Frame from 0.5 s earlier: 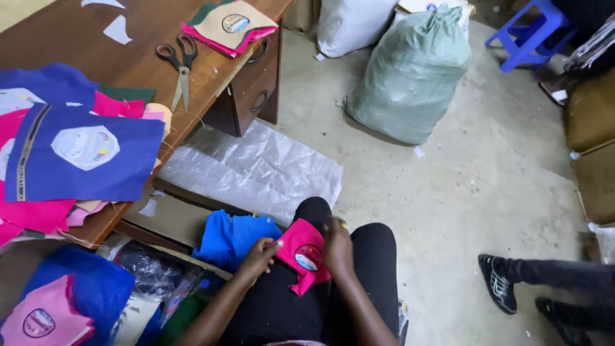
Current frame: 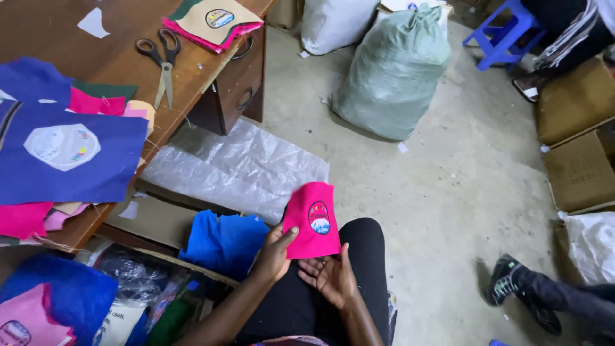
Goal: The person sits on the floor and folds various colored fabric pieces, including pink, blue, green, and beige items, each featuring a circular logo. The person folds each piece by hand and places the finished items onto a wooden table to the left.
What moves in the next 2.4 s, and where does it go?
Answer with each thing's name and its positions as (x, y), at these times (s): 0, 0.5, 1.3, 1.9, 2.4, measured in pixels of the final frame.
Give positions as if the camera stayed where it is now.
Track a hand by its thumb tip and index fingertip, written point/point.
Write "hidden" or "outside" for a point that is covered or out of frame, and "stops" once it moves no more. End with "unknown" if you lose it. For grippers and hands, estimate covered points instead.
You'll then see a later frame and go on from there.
pink fabric piece with circular logo: (311, 221) (294, 253) (292, 254) (292, 254) hidden
dark blue fabric piece with logo and stripe: (65, 154) (65, 154) (120, 172) (298, 250) (299, 254)
left hand: (295, 232)/(301, 219) (260, 251)/(251, 249) (120, 206)/(117, 192) (276, 222)/(275, 221) (263, 225)/(262, 215)
right hand: (349, 244)/(310, 249) (316, 271)/(312, 276) (326, 266)/(337, 254) (326, 264)/(326, 260) (320, 274)/(342, 259)

